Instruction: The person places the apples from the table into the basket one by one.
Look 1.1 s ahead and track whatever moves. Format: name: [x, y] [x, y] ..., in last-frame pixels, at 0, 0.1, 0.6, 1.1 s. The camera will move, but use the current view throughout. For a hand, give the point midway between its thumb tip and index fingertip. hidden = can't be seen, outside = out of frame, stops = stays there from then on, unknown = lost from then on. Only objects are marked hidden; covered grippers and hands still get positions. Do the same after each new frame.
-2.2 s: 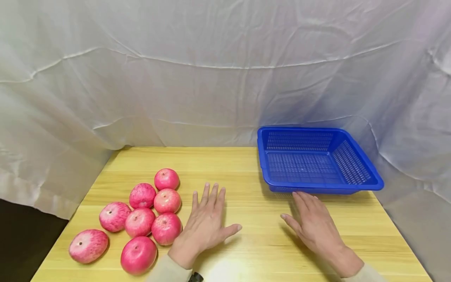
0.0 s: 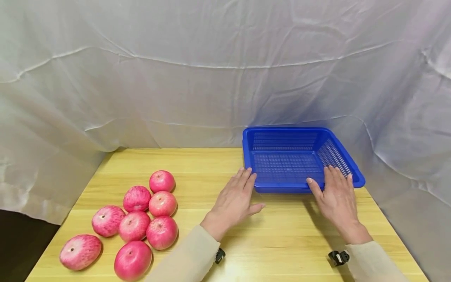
blue plastic basket: [297, 159] [295, 159] [280, 161] [264, 164]
left hand: [261, 189] [259, 189] [245, 189] [227, 192]
right hand: [320, 172] [320, 172] [330, 170] [315, 171]

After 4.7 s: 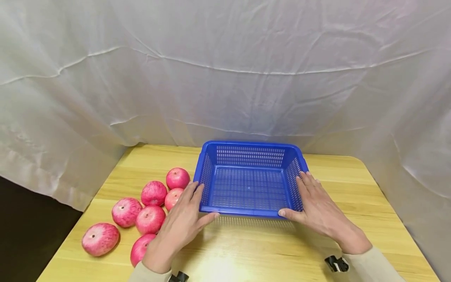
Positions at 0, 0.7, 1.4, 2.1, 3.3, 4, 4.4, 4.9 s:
left hand: [211, 198] [211, 198] [211, 199] [208, 198] [180, 163] [184, 173] stops

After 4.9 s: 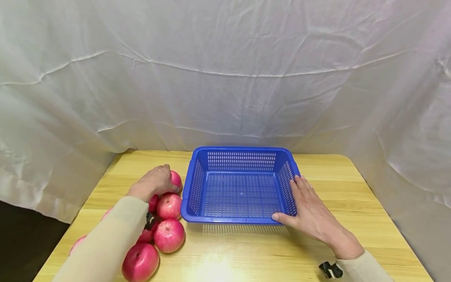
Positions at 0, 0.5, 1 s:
red apple: [169, 183] [174, 168] [205, 161]
left hand: [175, 182] [178, 167] [209, 162]

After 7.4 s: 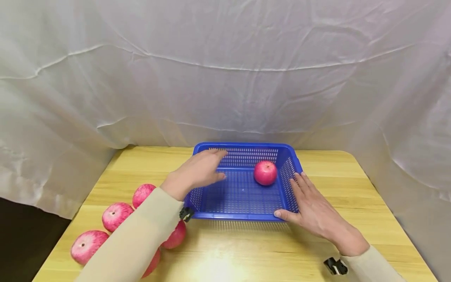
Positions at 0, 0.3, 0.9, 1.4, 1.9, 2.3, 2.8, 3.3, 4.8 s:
pale pink apple: hidden [171, 203] [171, 203] [171, 203] [171, 203] [171, 203] [171, 202] [173, 192] [218, 163]
left hand: [228, 164] [208, 166] [173, 175] [148, 187] [161, 197] [174, 204] [176, 207] [179, 196] [221, 164]

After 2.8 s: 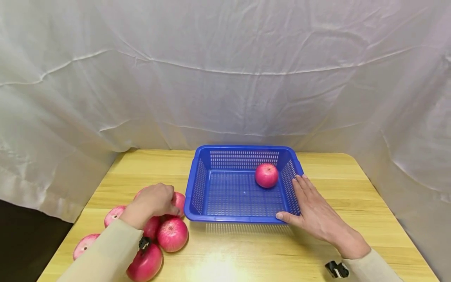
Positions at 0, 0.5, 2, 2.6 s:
pale pink apple: [173, 204] [175, 194] [220, 165] [235, 173]
left hand: [178, 210] [181, 198] [223, 166] [240, 169]

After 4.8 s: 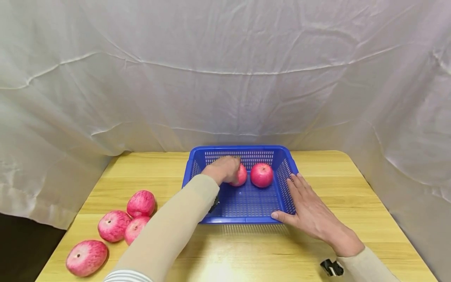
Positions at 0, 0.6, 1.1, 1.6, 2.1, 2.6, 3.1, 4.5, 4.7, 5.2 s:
mottled dark red apple: [142, 204] [142, 204] [142, 204] [142, 204] [142, 204] [142, 204] [142, 204] [142, 204] [142, 204] [148, 195]
left hand: [238, 172] [235, 166] [236, 163] [235, 170] [229, 176] [212, 181] [173, 180] [144, 196] [149, 198] [154, 194]

